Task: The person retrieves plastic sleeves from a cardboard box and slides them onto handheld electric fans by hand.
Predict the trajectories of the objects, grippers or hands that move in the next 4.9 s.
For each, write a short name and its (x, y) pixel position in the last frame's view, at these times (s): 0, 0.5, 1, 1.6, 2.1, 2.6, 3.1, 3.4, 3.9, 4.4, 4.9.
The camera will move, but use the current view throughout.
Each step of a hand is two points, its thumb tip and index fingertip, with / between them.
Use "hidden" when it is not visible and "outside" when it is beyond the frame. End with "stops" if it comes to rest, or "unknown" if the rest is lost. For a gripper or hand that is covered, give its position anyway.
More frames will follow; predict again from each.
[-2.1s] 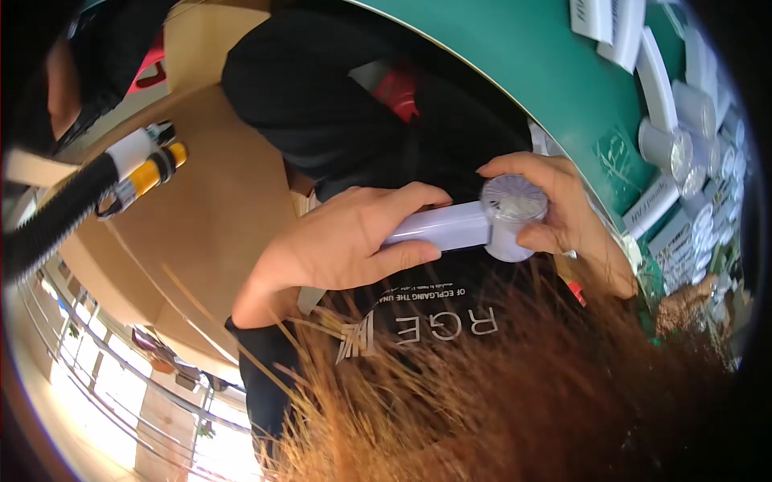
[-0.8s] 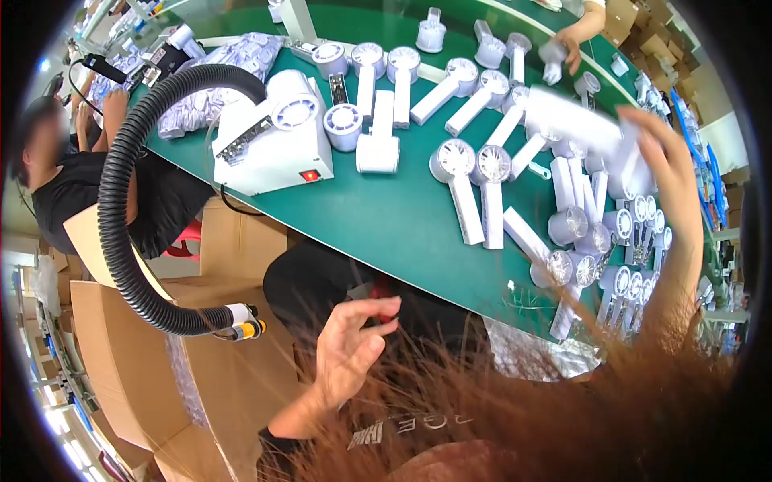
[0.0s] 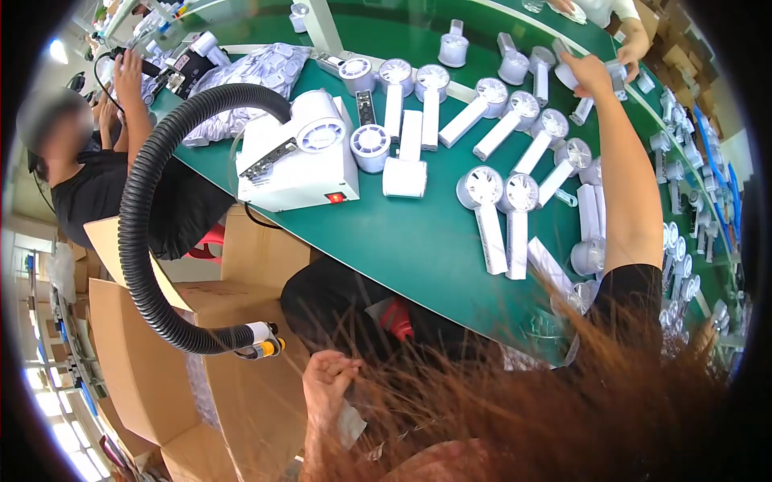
plastic bag of clear sleeves: hidden hidden (193, 340) (206, 326) (206, 316) (201, 312) (136, 388) (179, 460) (402, 294) (394, 256) (389, 261)
left hand: (354, 370)/(339, 355) (297, 364)/(290, 350) (202, 338)/(185, 333) (218, 320)/(193, 310) (217, 316)/(188, 293) (209, 318)/(190, 293) (144, 404)/(111, 379) outside/(147, 433) (347, 304)/(418, 275) (360, 290)/(429, 277) (406, 359)/(408, 329)
right hand: (559, 51)/(576, 70) (548, 70)/(555, 56) (472, 345)/(468, 301) (459, 370)/(459, 346) (473, 364)/(474, 349) (451, 379)/(452, 362) (410, 386)/(402, 373) (355, 418)/(338, 396) (441, 287)/(458, 248) (432, 232)/(440, 216) (420, 230)/(421, 204)

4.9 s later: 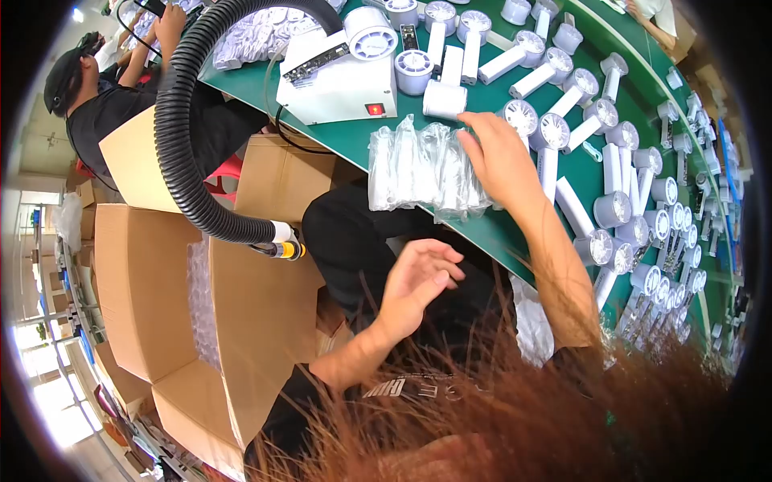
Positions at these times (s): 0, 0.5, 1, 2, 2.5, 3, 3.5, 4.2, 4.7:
plastic bag of clear sleeves: (428, 169) (441, 182) (441, 177) (463, 114) (486, 21) (497, 191) (525, 317) hidden hidden
left hand: (438, 271)/(440, 242) (424, 143)/(420, 119) (433, 131)/(424, 131) (447, 68)/(438, 66) outside (389, 173)/(421, 159) (523, 294)/(537, 302) (450, 302)/(460, 303) (448, 285)/(451, 281)
right hand: (462, 141)/(465, 119) (439, 145)/(448, 134) (446, 130)/(453, 128) (464, 63)/(470, 61) outside (424, 205)/(424, 164) (520, 323)/(526, 313) (531, 290)/(535, 286) (531, 298)/(539, 289)

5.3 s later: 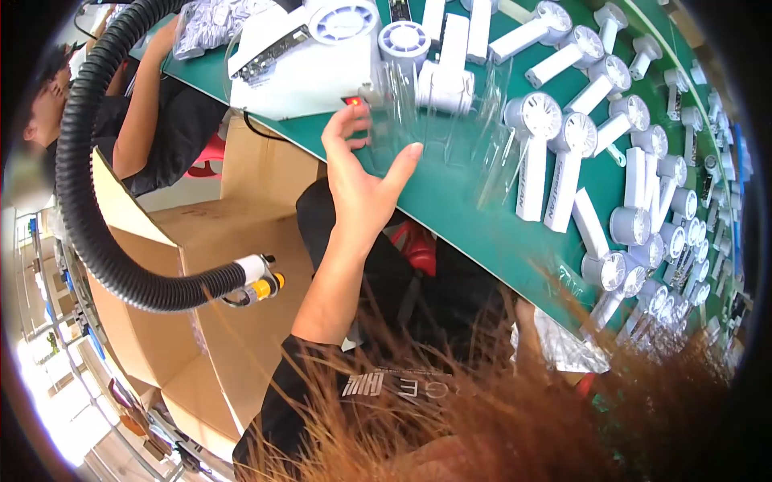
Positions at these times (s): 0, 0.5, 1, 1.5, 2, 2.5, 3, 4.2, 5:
lavender handheld fan: hidden outside outside outside outside outside outside (428, 301) (363, 278)
clear plastic sleeve: (384, 130) (376, 152) (367, 163) (317, 237) (304, 257) (304, 235) (295, 252) (342, 292) (295, 293)
left hand: (409, 149)/(354, 110) (398, 162)/(354, 115) (400, 160)/(365, 119) (326, 247)/(318, 221) (278, 248)/(298, 232) (323, 233)/(297, 225) (313, 237)/(287, 232) (362, 307)/(364, 282) (306, 305)/(296, 274)
right hand: (507, 279)/(515, 269) (491, 269)/(500, 264) (490, 267)/(498, 266) (499, 278)/(506, 273) (496, 356)/(501, 338) (554, 378)/(561, 322) outside (433, 334)/(447, 273) (379, 308)/(362, 269)

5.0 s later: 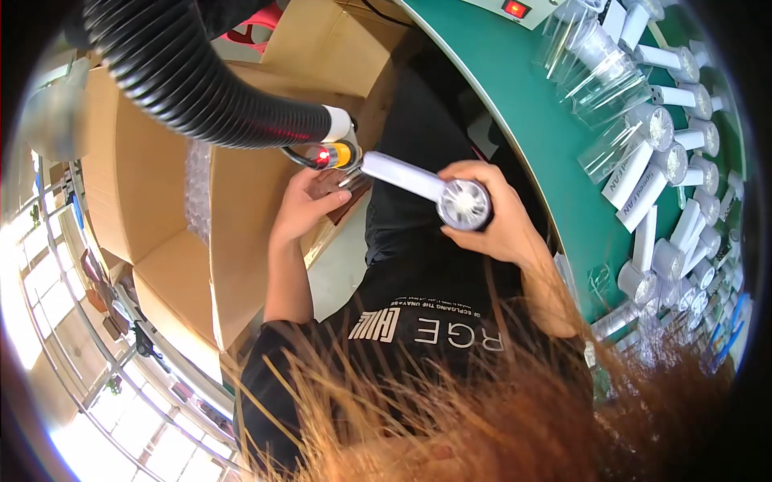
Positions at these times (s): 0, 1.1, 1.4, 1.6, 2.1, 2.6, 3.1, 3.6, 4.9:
lavender handheld fan: (434, 188) (525, 263) (501, 297) (499, 303) (541, 305) (611, 284) hidden (726, 140) hidden
clear plastic sleeve: (334, 181) (517, 250) (481, 284) (484, 291) (510, 296) (598, 262) hidden hidden hidden
black corrugated air hose: (157, 66) (157, 66) (157, 66) (157, 66) (157, 66) outside outside (218, 30) (218, 30)
left hand: (348, 197)/(345, 159) (515, 298)/(536, 214) (489, 309)/(481, 281) (491, 311)/(473, 285) (504, 295)/(512, 249) (339, 97)/(244, 72) (308, 87)/(225, 51) (481, 190)/(487, 174) (364, 105)/(328, 80)
right hand: (449, 229)/(455, 177) (528, 286)/(553, 246) (517, 312)/(518, 275) (514, 312)/(513, 286) (553, 339)/(554, 285) (641, 336)/(641, 270) unknown

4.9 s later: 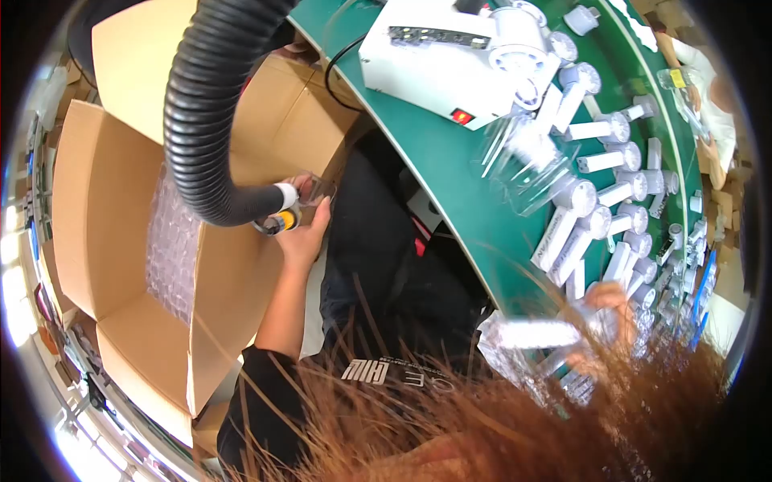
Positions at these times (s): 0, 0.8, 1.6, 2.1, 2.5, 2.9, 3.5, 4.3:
lavender handheld fan: (561, 331) (436, 306) (433, 296) (416, 281) (418, 271) (338, 228) (328, 223) (411, 273)
clear plastic sleeve: (311, 195) (306, 188) (309, 153) (297, 178) (303, 191) (274, 216) (280, 248) (378, 272)
left hand: (327, 200)/(298, 175) (326, 191)/(313, 177) (322, 153)/(308, 142) (313, 176)/(294, 162) (326, 187)/(303, 174) (296, 214)/(283, 183) (288, 226)/(274, 203) (375, 291)/(392, 255)
right hand: (567, 352)/(597, 297) (435, 326)/(449, 289) (431, 317)/(447, 280) (417, 299)/(428, 265) (427, 286)/(432, 257) (373, 226)/(361, 224) (354, 248)/(359, 215) (435, 286)/(432, 263)

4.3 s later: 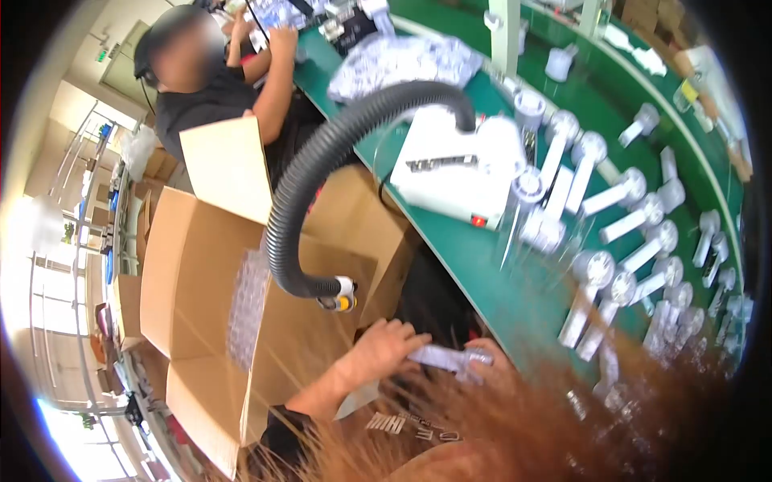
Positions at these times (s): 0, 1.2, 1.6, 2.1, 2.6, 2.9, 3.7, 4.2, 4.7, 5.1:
lavender handheld fan: (456, 359) (494, 370) (501, 381) (487, 422) (501, 424) (678, 306) hidden hidden hidden hidden
clear plastic sleeve: (416, 352) (475, 356) (478, 375) (474, 419) (488, 420) (654, 291) hidden hidden hidden hidden
lavender handheld fan: hidden hidden hidden hidden hidden (641, 133) (616, 110) (645, 207) (550, 368) (546, 389)
clear plastic sleeve: (510, 235) (510, 235) (510, 235) (510, 235) (510, 235) (510, 235) (509, 242) (489, 262) (366, 296) (363, 283)
left hand: (413, 368)/(428, 338) (411, 368)/(471, 303) (470, 390)/(491, 353) (478, 427)/(468, 416) (486, 436)/(496, 414) (427, 360)/(507, 339) (518, 260)/(502, 226) (498, 290)/(483, 241) (350, 291)/(372, 273) (381, 281)/(365, 267)
right hand: (469, 367)/(468, 348) (504, 395)/(517, 377) (512, 408)/(525, 377) (492, 429)/(493, 409) (502, 433)/(509, 406) (700, 328)/(707, 278) (624, 104)/(616, 94) (650, 207)/(643, 183) (546, 389)/(559, 372) (535, 424)/(557, 387)

